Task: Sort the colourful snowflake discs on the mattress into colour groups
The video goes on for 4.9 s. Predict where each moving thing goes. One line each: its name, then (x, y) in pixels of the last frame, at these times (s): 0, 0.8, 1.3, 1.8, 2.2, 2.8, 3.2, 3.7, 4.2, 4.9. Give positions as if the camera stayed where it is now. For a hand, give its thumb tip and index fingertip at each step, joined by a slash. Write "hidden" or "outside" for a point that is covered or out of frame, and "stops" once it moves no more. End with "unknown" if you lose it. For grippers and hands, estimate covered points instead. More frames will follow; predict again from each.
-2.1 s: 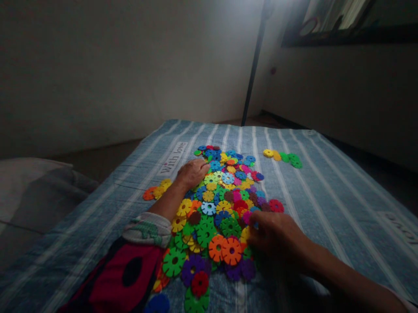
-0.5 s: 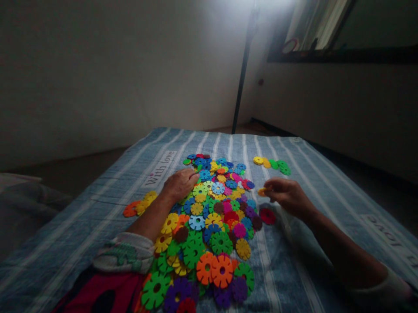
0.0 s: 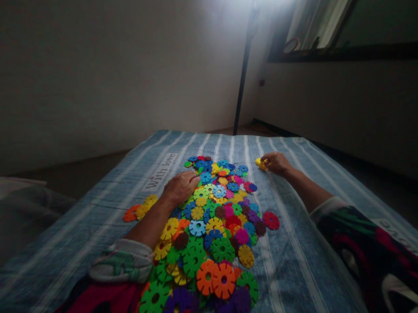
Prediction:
large orange snowflake disc: (224, 280) (224, 280) (224, 280) (224, 280) (224, 280) (224, 280) (224, 284) (223, 300) outside outside
right hand: (268, 165)/(260, 162) (275, 162)/(269, 158) (265, 201)/(263, 208) (274, 206)/(272, 212) (275, 209)/(273, 213) (246, 251)/(244, 247) (221, 261)/(221, 242) (214, 264)/(215, 253) (219, 255)/(217, 249) (219, 263)/(224, 257)

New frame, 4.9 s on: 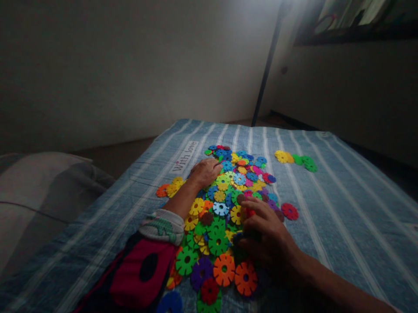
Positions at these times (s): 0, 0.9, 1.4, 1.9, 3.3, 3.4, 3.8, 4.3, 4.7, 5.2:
small yellow snowflake disc: hidden hidden hidden hidden (289, 175) (290, 175) (282, 155) (281, 155) (284, 155) (284, 155)
right hand: (239, 237)/(244, 233) (245, 233)/(255, 230) (261, 223)/(256, 228) (241, 224)/(241, 226) (289, 178)/(288, 179) (289, 177)/(286, 177) (286, 159)/(279, 155) (284, 157)/(278, 152) (273, 171)/(268, 169) (267, 185)/(263, 184)

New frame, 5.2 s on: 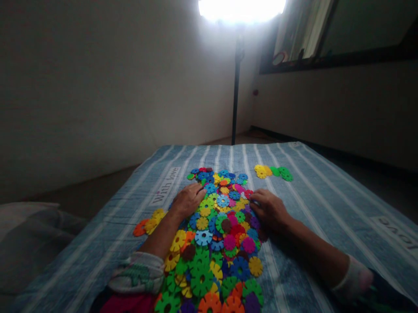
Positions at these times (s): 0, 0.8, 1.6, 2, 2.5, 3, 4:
small purple snowflake disc: hidden (245, 209) (258, 231) stops
right hand: (252, 203)/(249, 203) (243, 215)/(238, 206) (230, 210)/(223, 208) (250, 220)/(249, 211) (232, 230)/(231, 216) (238, 238)/(236, 223) (220, 208)/(220, 206)

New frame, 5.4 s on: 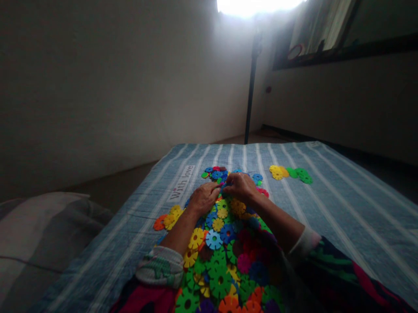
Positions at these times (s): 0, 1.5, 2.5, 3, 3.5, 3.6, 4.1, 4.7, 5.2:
small blue snowflake disc: (224, 187) (260, 170) (259, 168) hidden hidden hidden hidden hidden hidden
small blue snowflake disc: (257, 177) (257, 177) (257, 177) (257, 174) (260, 169) (260, 169) (260, 169) (260, 168) (264, 170)
right hand: (225, 189)/(225, 186) (265, 167)/(259, 164) (263, 174)/(254, 168) (262, 181)/(252, 175) (261, 173)/(259, 167) (263, 174)/(262, 170) (265, 175)/(257, 170) (263, 174)/(257, 169) (258, 202)/(245, 193)

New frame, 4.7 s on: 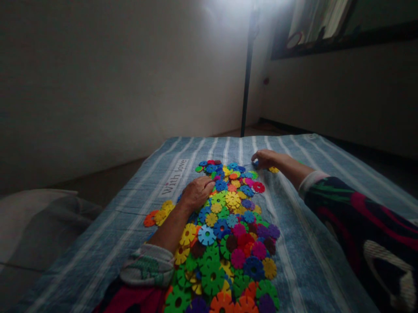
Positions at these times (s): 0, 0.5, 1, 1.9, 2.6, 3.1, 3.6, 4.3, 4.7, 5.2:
small blue snowflake disc: (241, 169) (241, 169) (241, 173) (257, 163) (257, 163) hidden hidden (259, 163) (258, 163) (262, 164)
right hand: (258, 168)/(253, 162) (253, 196)/(240, 187) (250, 194)/(239, 187) (260, 167)/(255, 161) (262, 169)/(254, 164) unknown

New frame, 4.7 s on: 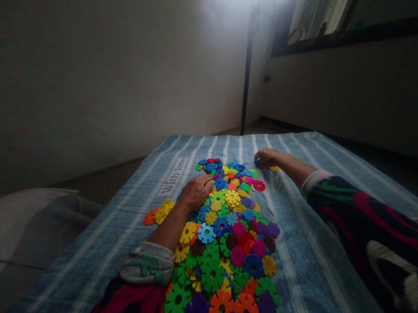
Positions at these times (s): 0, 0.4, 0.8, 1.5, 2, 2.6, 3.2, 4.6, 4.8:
right hand: (262, 167)/(256, 163) (260, 165)/(254, 159) (255, 169)/(250, 165) (263, 191)/(261, 194) stops

